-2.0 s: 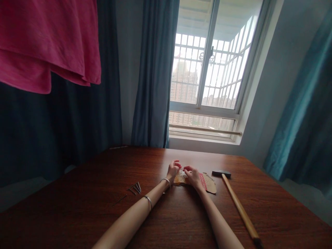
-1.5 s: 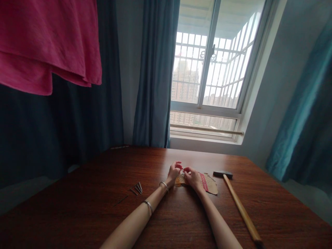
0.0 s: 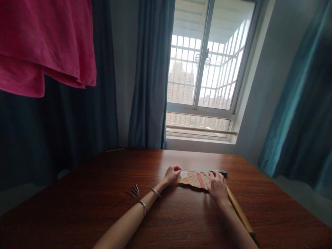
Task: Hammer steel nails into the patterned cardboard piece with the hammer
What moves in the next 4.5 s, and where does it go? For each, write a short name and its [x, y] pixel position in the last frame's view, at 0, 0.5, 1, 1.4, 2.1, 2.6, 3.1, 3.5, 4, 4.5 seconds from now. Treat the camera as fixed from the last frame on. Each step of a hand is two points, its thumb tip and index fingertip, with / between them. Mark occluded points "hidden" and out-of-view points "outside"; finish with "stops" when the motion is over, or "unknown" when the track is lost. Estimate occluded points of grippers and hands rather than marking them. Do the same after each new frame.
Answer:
wooden-handled hammer: [234, 201] [234, 200] [233, 194] [214, 182] [195, 182] stops
right hand: [210, 180]/[209, 173] [237, 210]/[240, 210] [236, 200]/[237, 193] [219, 189]/[217, 181] [199, 189]/[199, 181] stops

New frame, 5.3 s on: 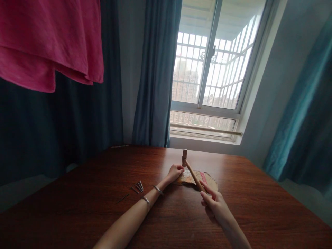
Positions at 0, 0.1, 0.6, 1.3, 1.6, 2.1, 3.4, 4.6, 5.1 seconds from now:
wooden-handled hammer: [197, 181] [198, 179] [201, 180] [230, 190] [230, 190] [229, 193] [231, 195] stops
steel nail: [124, 197] [124, 197] [124, 197] [124, 197] [124, 197] [124, 197] [124, 197] [123, 196] [143, 188]
left hand: [184, 170]/[185, 171] [184, 170]/[185, 171] [184, 171]/[185, 170] [186, 185]/[185, 171] [184, 186]/[184, 173] [183, 187]/[182, 173] [185, 187]/[183, 171] [122, 197]/[123, 198] [143, 187]/[142, 189]
right hand: [202, 189]/[201, 180] [203, 186]/[202, 178] [207, 190]/[206, 181] [234, 198]/[236, 193] [234, 198]/[235, 194] [233, 202]/[233, 198] [195, 177]/[190, 173] stops

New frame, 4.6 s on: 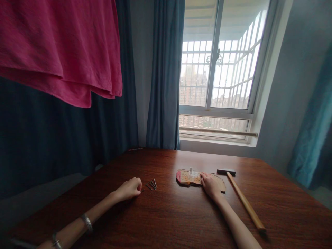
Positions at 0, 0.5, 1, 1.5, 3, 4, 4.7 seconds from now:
steel nail: [140, 190] [155, 183] [189, 176] [191, 176] [193, 171] stops
left hand: [139, 191]/[140, 192] [156, 183]/[155, 185] [190, 175]/[189, 177] [193, 176]/[193, 178] [189, 167]/[190, 164] [194, 170]/[194, 170] [193, 170]/[194, 170]
right hand: [203, 179]/[199, 174] [204, 178]/[200, 173] [192, 176]/[189, 175] [193, 176]/[190, 175] [196, 170]/[193, 169] [195, 172]/[192, 173] [231, 179]/[234, 174]

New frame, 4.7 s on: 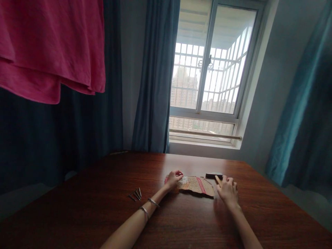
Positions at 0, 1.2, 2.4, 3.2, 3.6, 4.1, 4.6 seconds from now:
wooden-handled hammer: [229, 199] hidden [200, 194] stops

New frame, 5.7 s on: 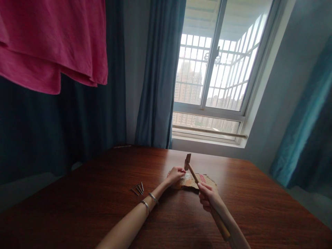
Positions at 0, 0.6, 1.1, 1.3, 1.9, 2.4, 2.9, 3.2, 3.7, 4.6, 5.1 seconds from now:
wooden-handled hammer: [203, 193] [212, 189] [230, 193] [229, 194] [229, 196] [230, 196] [233, 201] stops
steel nail: [134, 192] [134, 192] [134, 192] [134, 192] [134, 192] [134, 192] [134, 192] [134, 192] [134, 191] [157, 170] [192, 186]
left hand: [186, 174]/[186, 174] [184, 174]/[187, 171] [174, 171]/[179, 169] [173, 172]/[177, 170] [174, 172]/[177, 172] [173, 171]/[177, 171] [173, 170]/[177, 170] [172, 165]/[175, 164] [134, 183]/[133, 184] [157, 171]/[156, 172] [192, 188]/[192, 190]
right hand: [199, 183]/[196, 185] [206, 184]/[205, 178] [226, 189]/[225, 185] [224, 188]/[225, 186] [224, 190]/[223, 190] [227, 191]/[228, 191] [210, 187]/[212, 177] [197, 192]/[196, 181] [198, 193]/[196, 185] [199, 188]/[196, 184] [194, 187]/[190, 185]

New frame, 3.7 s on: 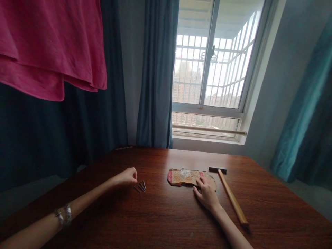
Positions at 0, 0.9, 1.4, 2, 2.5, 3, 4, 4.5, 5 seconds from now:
wooden-handled hammer: [230, 194] [230, 194] [230, 194] [230, 194] [230, 194] [230, 194] [230, 194] [228, 191] [220, 184]
steel nail: [136, 188] [157, 168] [190, 181] [193, 176] [187, 169] [186, 170] stops
left hand: [136, 181]/[135, 182] [157, 169]/[156, 170] [191, 183]/[191, 185] [182, 171]/[184, 171] [182, 168]/[183, 162] unknown
right hand: [196, 188]/[195, 181] [197, 183]/[195, 180] [192, 182]/[189, 181] [194, 175]/[192, 175] [189, 167]/[187, 168] [188, 169]/[185, 169] [196, 169]/[194, 165] [223, 184]/[227, 181] [217, 175]/[216, 179]

